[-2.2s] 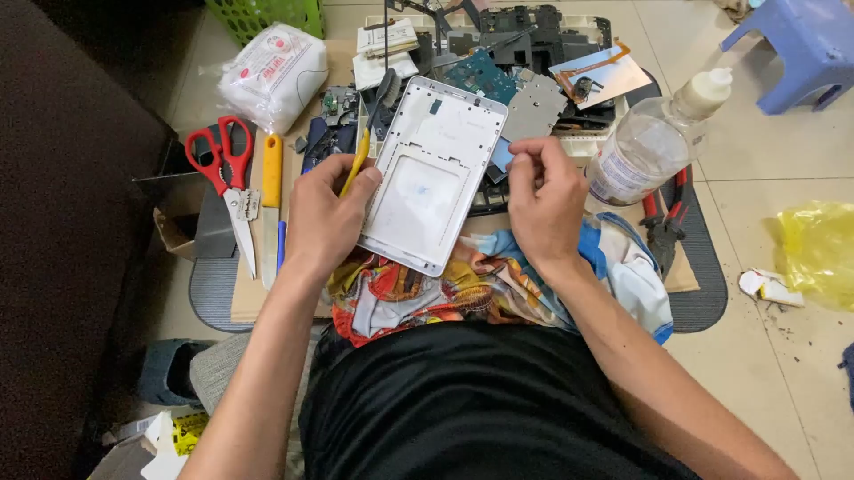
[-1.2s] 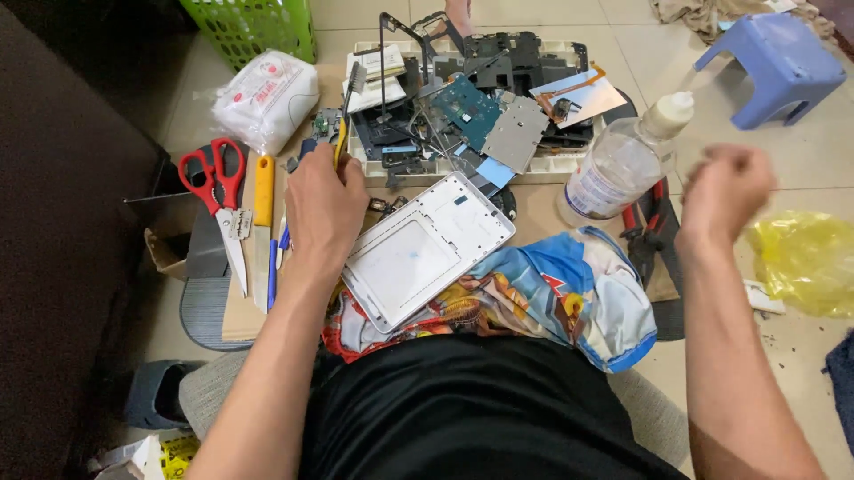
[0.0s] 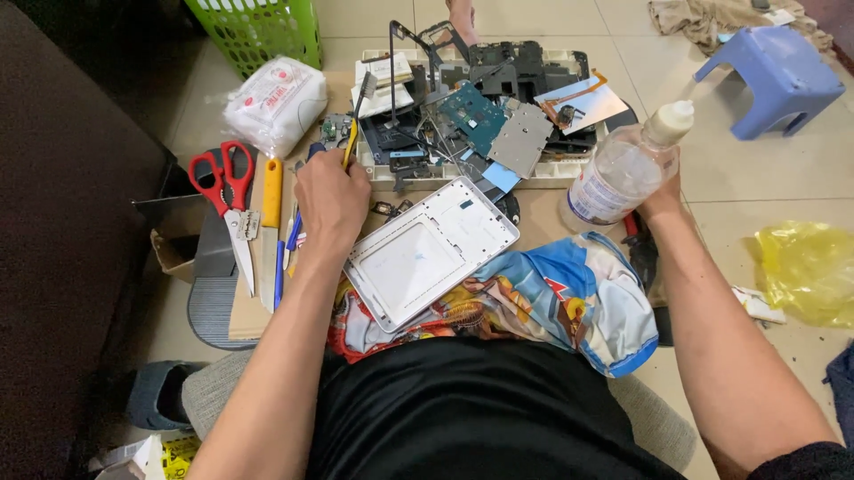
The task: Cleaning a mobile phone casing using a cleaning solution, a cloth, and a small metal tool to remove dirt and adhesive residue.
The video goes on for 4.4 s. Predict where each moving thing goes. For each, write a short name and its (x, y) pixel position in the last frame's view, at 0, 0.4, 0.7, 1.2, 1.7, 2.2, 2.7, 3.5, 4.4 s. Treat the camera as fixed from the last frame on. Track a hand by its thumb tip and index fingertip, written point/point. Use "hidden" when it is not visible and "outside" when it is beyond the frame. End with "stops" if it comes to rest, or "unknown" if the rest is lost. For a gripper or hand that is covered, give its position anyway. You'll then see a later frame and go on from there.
white tablet inner frame: (431, 252) (431, 252) (431, 252) (431, 252) (431, 252) (431, 252) (426, 247) (423, 232) (486, 171)
yellow-handled small brush: (354, 133) (361, 133) (368, 130) (376, 128) (380, 132) (379, 141) (371, 189) (362, 180) (380, 205)
left hand: (348, 167)/(354, 170) (355, 168)/(361, 173) (362, 168)/(366, 169) (369, 163)/(373, 165) (373, 167)/(377, 170) (377, 170)/(377, 175) (377, 221)/(363, 226) (363, 225)/(359, 203) (367, 236)/(372, 201)
right hand: (609, 146)/(613, 142) (612, 139)/(620, 140) (617, 142)/(626, 144) (623, 146)/(627, 142) (625, 145)/(630, 149) (631, 147)/(635, 147) (680, 213)/(674, 210) (462, 222)/(472, 193) (472, 212)/(477, 191)

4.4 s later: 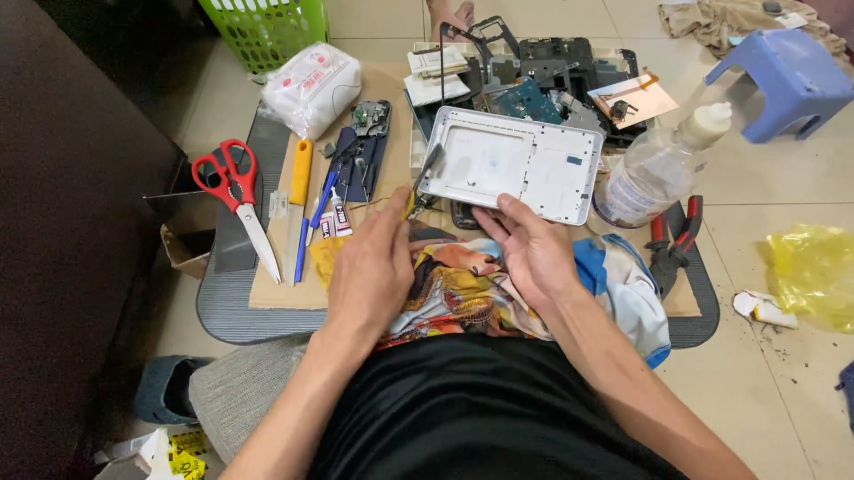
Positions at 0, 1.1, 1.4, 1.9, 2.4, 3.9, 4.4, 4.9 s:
yellow-handled small brush: (415, 195) (446, 163) (436, 189) (426, 212) (398, 167) hidden (389, 202) (389, 202)
left hand: (402, 225)/(406, 191) (428, 213)/(434, 177) (412, 231)/(427, 204) (413, 228)/(410, 222) (401, 197)/(390, 192) (392, 173)/(425, 182) (426, 182)/(435, 186) (436, 183)/(438, 189)
right hand: (502, 204)/(507, 184) (516, 200)/(511, 185) (519, 200)/(510, 197) (514, 204)/(504, 201) (511, 200)/(505, 195) (480, 201)/(488, 191) (536, 156)/(469, 151) (515, 162)/(470, 165)

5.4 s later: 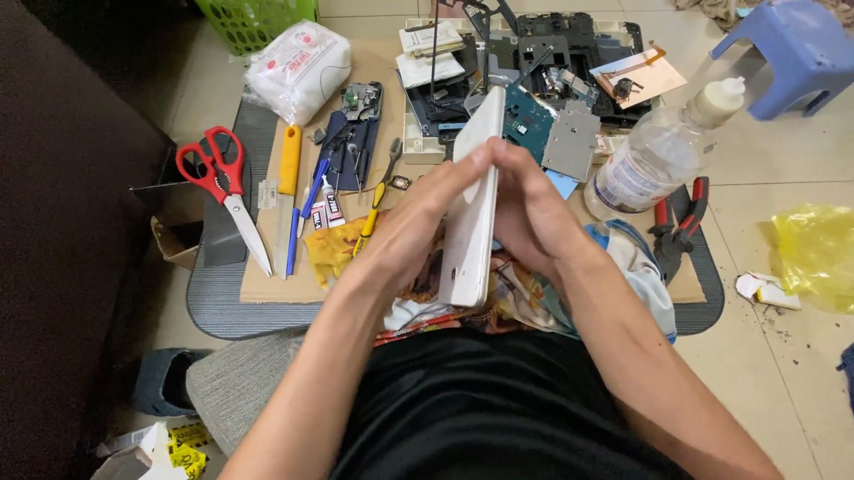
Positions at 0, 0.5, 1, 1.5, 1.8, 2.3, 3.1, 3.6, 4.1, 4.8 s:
white tablet inner frame: (487, 200) (463, 190) (481, 182) (472, 194) (470, 192) (457, 191) (462, 154) (469, 169) (453, 169) (475, 181)
white tablet back cover: (471, 200) (448, 190) hidden hidden hidden hidden hidden hidden (464, 171) hidden
left hand: (504, 152)/(467, 163) (459, 160)/(487, 170) (430, 166)/(434, 170) (423, 173)/(422, 163) (422, 167)/(422, 149) (430, 169)/(399, 137) (476, 141)/(412, 126) (502, 159)/(474, 186) (491, 148)/(463, 154) (514, 171)/(464, 172)
right hand: (498, 137)/(452, 162) (470, 138)/(476, 129) (531, 150)/(493, 146) (530, 164)/(502, 170) (520, 173)/(498, 159) (507, 180)/(490, 155) (518, 140)/(469, 137) (504, 181)/(454, 166) (467, 203)/(459, 156) (506, 198)/(454, 168)

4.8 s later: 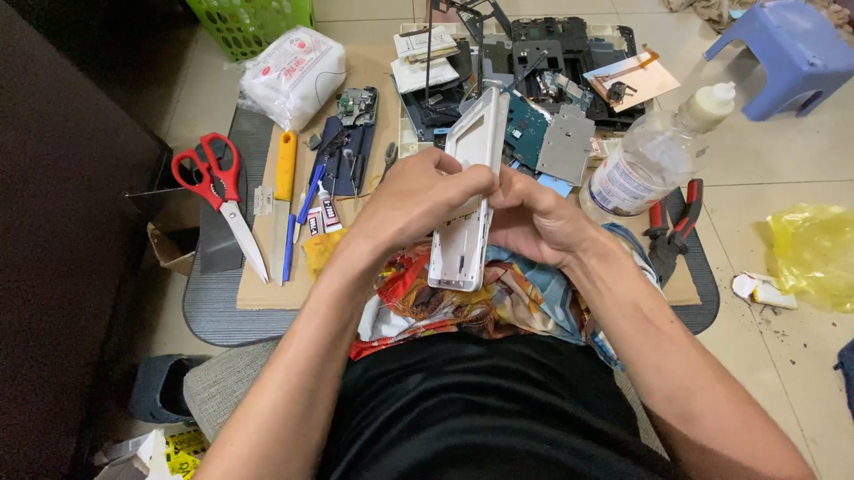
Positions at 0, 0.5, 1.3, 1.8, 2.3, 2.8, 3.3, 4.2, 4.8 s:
white tablet inner frame: (468, 189) (488, 172) (453, 156) (448, 165) (428, 162) (382, 151) (354, 168) stops
white tablet back cover: hidden hidden (462, 151) (455, 155) (447, 149) (508, 128) (509, 106) (483, 141) (470, 227)
left hand: (506, 180)/(459, 180) (520, 172)/(476, 154) (480, 120)/(453, 132) (485, 146)/(451, 115) (438, 132)/(424, 103) (358, 99)/(359, 81) (305, 133)/(305, 118) (421, 155)/(412, 153) (423, 172)/(421, 174)
right hand: (500, 206)/(448, 176) (508, 197)/(468, 166) (456, 163)/(437, 120) (453, 179)/(442, 121) (448, 178)/(437, 157) (496, 123)/(472, 103) (515, 104)/(528, 88) (490, 162)/(485, 139) (514, 150)/(497, 155)

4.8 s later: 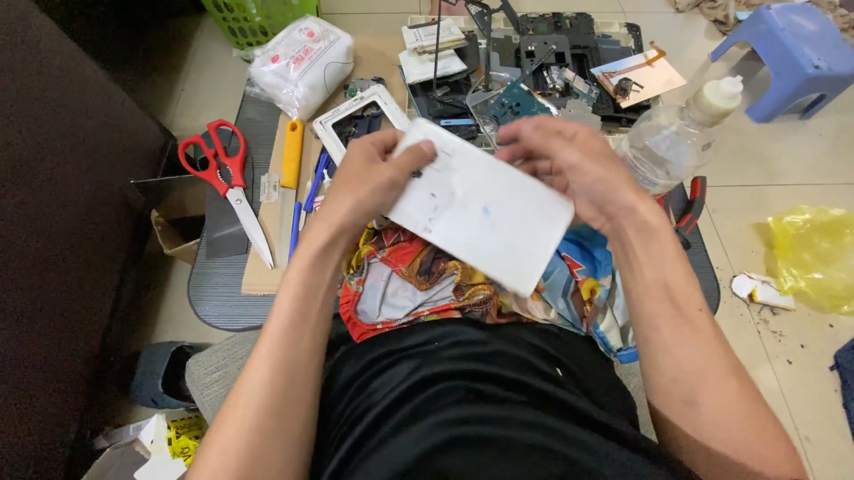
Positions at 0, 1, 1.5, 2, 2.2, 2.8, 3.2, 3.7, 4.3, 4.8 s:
white tablet inner frame: (363, 133) (363, 133) (354, 93) (351, 119) stops
white tablet back cover: (474, 205) (484, 177) (493, 181) (483, 193) (482, 192) (479, 201) (478, 218) stops
yellow-handled small brush: (380, 200) (380, 200) (380, 200) (380, 200) (380, 200) (408, 183) (424, 173) (441, 176) (400, 171) (402, 175)
left hand: (429, 149)/(426, 153) (353, 138)/(328, 128) (306, 97)/(292, 79) (319, 122)/(298, 101) (378, 150)/(371, 150) (376, 176)/(368, 158) (420, 183)/(425, 164) (428, 196)/(441, 182) (379, 195)/(394, 184) (388, 195)/(397, 188)
right hand: (519, 128)/(501, 135) (521, 162)/(513, 158) (522, 156)/(516, 148) (507, 166)/(504, 151) (509, 162)/(505, 149) (494, 170)/(491, 159) (480, 184)/(478, 174) (484, 184)/(477, 175) stops

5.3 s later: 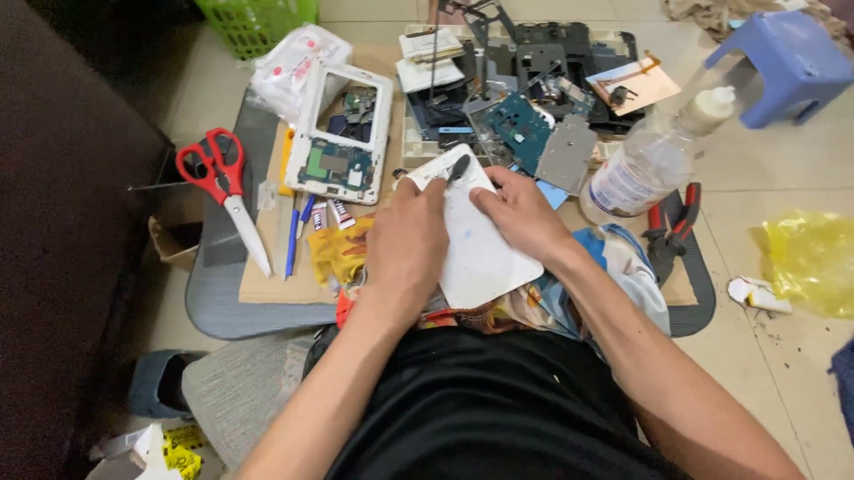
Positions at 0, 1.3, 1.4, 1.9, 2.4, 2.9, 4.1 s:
white tablet back cover: (471, 228) (470, 228) (473, 230) (474, 228) (479, 188) (471, 194) (462, 210)
yellow-handled small brush: (447, 180) (453, 184) (434, 166) (435, 173) (425, 142) (443, 151) (439, 146)
left hand: (431, 206)/(442, 188) (434, 196)/(449, 191) (418, 182)/(424, 176) (419, 186)/(428, 177) (405, 160)/(417, 126) (427, 172)/(438, 144) (423, 168)/(432, 151)
right hand: (478, 194)/(468, 184) (476, 195)/(466, 188) (477, 198)/(466, 188) (476, 198)/(467, 186) (492, 147)/(481, 134) (471, 169)/(489, 133) (475, 173)/(486, 142)

